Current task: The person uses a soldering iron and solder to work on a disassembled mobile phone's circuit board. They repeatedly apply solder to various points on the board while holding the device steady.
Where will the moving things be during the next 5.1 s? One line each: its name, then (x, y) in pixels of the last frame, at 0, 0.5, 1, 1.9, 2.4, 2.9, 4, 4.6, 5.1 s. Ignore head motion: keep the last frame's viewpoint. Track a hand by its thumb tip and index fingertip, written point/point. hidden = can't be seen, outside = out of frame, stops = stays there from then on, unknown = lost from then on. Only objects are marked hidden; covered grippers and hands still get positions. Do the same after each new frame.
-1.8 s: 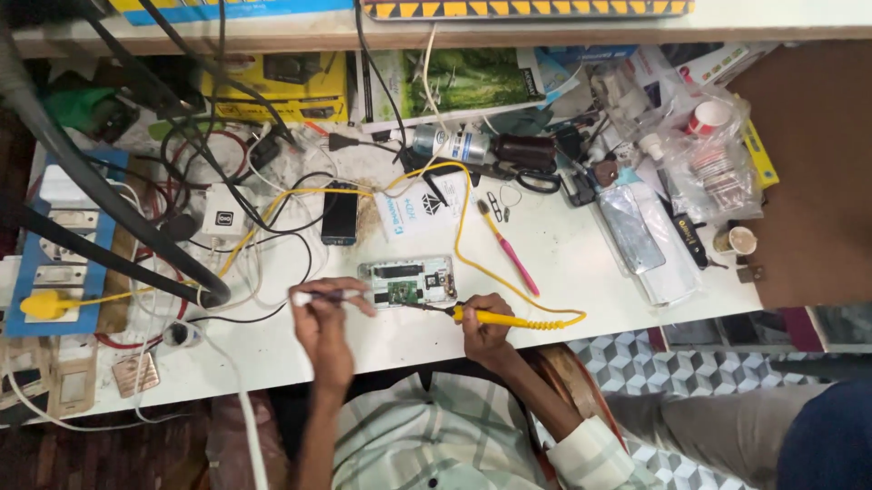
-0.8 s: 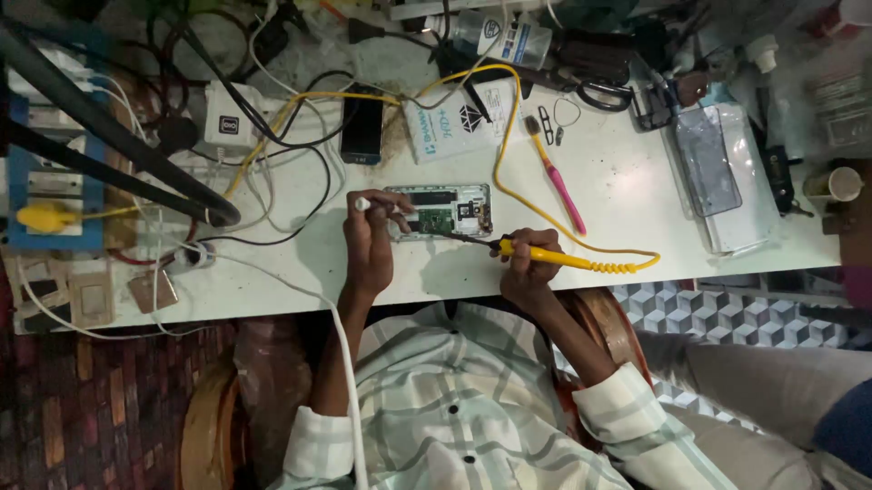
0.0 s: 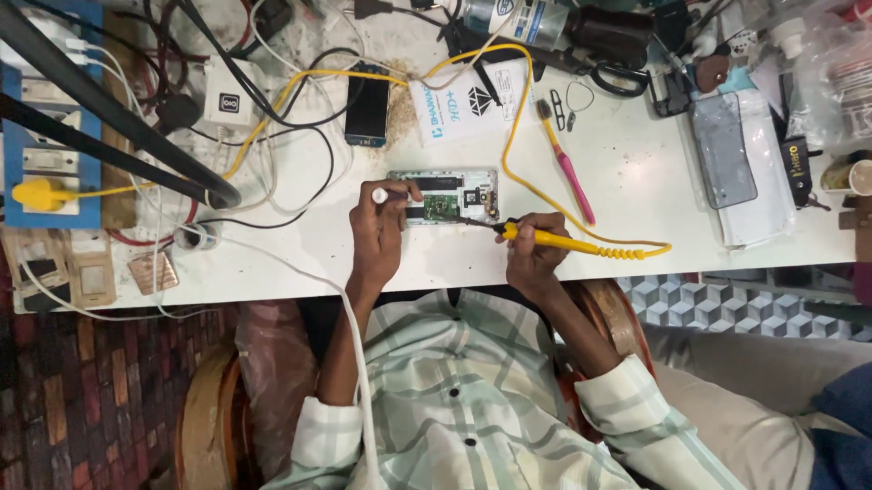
yellow soldering iron: (545, 238) (537, 240) (529, 211) (555, 225) (552, 232) (548, 235) (520, 236) (517, 254) (526, 245)
right hand: (526, 227)/(522, 228) (511, 220)/(517, 224) (493, 198)/(500, 214) (540, 209)/(539, 216) (536, 219)/(536, 222) (532, 218)/(534, 223) (477, 223)/(487, 221) (480, 232)/(491, 236) (496, 221)/(504, 230)

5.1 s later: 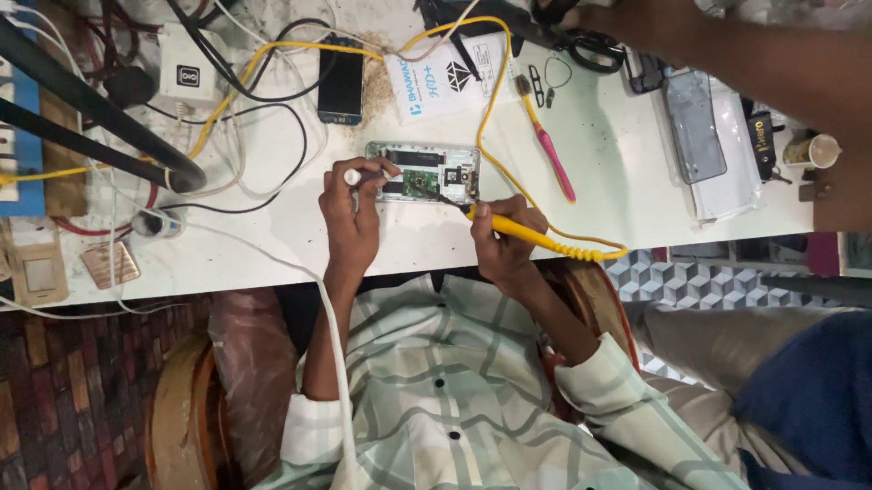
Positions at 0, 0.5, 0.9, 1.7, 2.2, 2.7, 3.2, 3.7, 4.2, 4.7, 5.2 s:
yellow soldering iron: (511, 227) (507, 244) (510, 236) (510, 237) (512, 231) (523, 233) (515, 227) (502, 234) (515, 223) (524, 208) (594, 211)
white-capped precision screwdriver: (368, 176) (381, 161) (517, 165) (380, 208) (378, 167) (429, 142) outside (322, 146) (347, 158) (359, 165) (352, 161)
left hand: (371, 174)/(373, 167) (391, 160)/(403, 147) (508, 152)/(528, 135) (374, 204)/(401, 185) (383, 167)/(397, 163) (435, 150)/(446, 138) outside (330, 148)/(341, 133) (353, 151)/(365, 151) (365, 162)/(373, 162) (358, 159)/(362, 156)
right hand: (480, 203)/(488, 213) (471, 227)/(475, 229) (478, 210)/(487, 222) (484, 208)/(491, 222) (487, 210)/(491, 224) (494, 212)/(499, 222) (487, 204)/(494, 220) (471, 208)/(478, 220) (492, 200)/(503, 211) (498, 187)/(507, 198) (575, 179)/(579, 185)

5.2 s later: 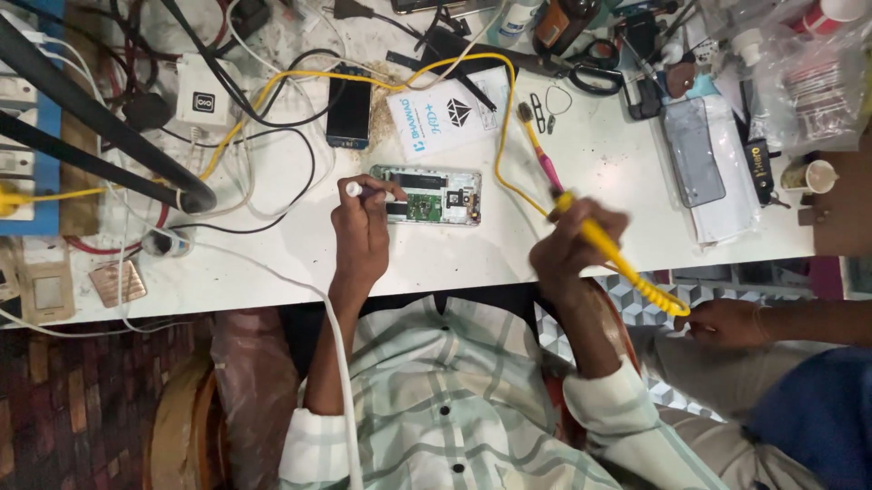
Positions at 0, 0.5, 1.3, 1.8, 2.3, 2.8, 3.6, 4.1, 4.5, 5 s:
yellow soldering iron: (597, 237) (637, 187) (540, 236) (547, 239) (541, 239) (542, 239) (548, 248) (543, 243) (542, 246) (534, 248)
white-capped precision screwdriver: (368, 192) (364, 193) (376, 194) (375, 197) (375, 191) (372, 187) (540, 349) (522, 340) (346, 284) (383, 202)
left hand: (373, 190)/(378, 187) (366, 193)/(377, 186) (379, 191)/(389, 189) (379, 194)/(387, 194) (385, 190)/(389, 186) (382, 186)/(387, 182) (536, 377)/(534, 382) (522, 384)/(522, 372) (360, 272)/(364, 261) (383, 204)/(399, 201)
right hand: (577, 208)/(582, 213) (626, 164)/(611, 171) (526, 223)/(523, 229) (536, 224)/(531, 230) (526, 225)/(519, 230) (529, 225)/(519, 230) (537, 232)/(529, 237) (529, 227)/(522, 232) (529, 230)/(520, 236) (518, 234)/(513, 238)

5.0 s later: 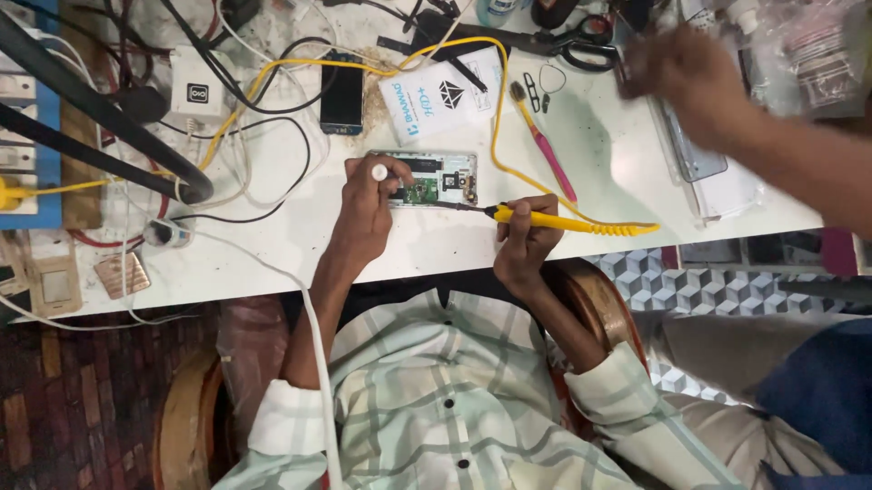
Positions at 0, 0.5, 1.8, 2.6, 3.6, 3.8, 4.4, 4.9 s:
yellow soldering iron: (540, 219) (541, 216) (534, 230) (537, 227) (556, 217) (542, 232) (530, 234) (532, 238)
white-capped precision screwdriver: (384, 176) (384, 187) (381, 184) (388, 185) (389, 183) (382, 187) (361, 187) (359, 177)
left hand: (385, 177)/(401, 173) (393, 188)/(399, 182) (386, 183)/(398, 176) (396, 178)/(402, 178) (393, 178)/(401, 177) (391, 179)/(402, 176) (359, 183)/(379, 161) (359, 176)/(404, 126)
right hand: (523, 205)/(518, 210) (520, 204)/(519, 209) (511, 212)/(515, 217) (516, 206)/(513, 216) (538, 199)/(538, 206) (524, 210)/(523, 220) (510, 211)/(511, 224) (506, 213)/(508, 222)

